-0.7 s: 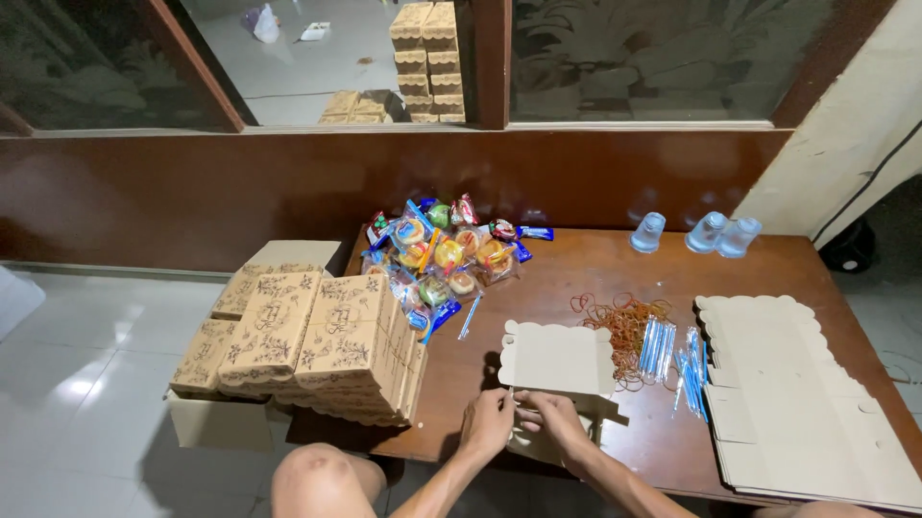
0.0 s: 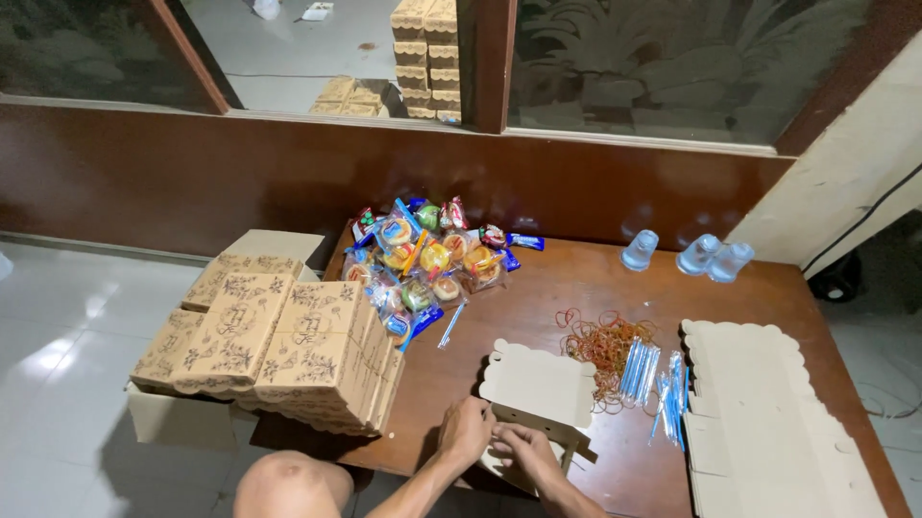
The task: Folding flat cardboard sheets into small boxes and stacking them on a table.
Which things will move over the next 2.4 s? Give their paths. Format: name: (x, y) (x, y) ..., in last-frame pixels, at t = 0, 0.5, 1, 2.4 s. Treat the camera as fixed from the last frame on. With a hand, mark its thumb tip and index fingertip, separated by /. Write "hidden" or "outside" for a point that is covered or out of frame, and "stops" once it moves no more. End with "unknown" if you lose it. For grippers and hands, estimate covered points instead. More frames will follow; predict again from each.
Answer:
scalloped cardboard box: (536, 413) (515, 396) (508, 392) (508, 407)
left hand: (488, 410)/(484, 430) (485, 403)/(472, 412) (558, 455)/(535, 434) (544, 490)/(542, 466)
right hand: (495, 429)/(490, 425) (555, 398)/(574, 401) (548, 408)/(551, 412) (564, 416)/(559, 418)

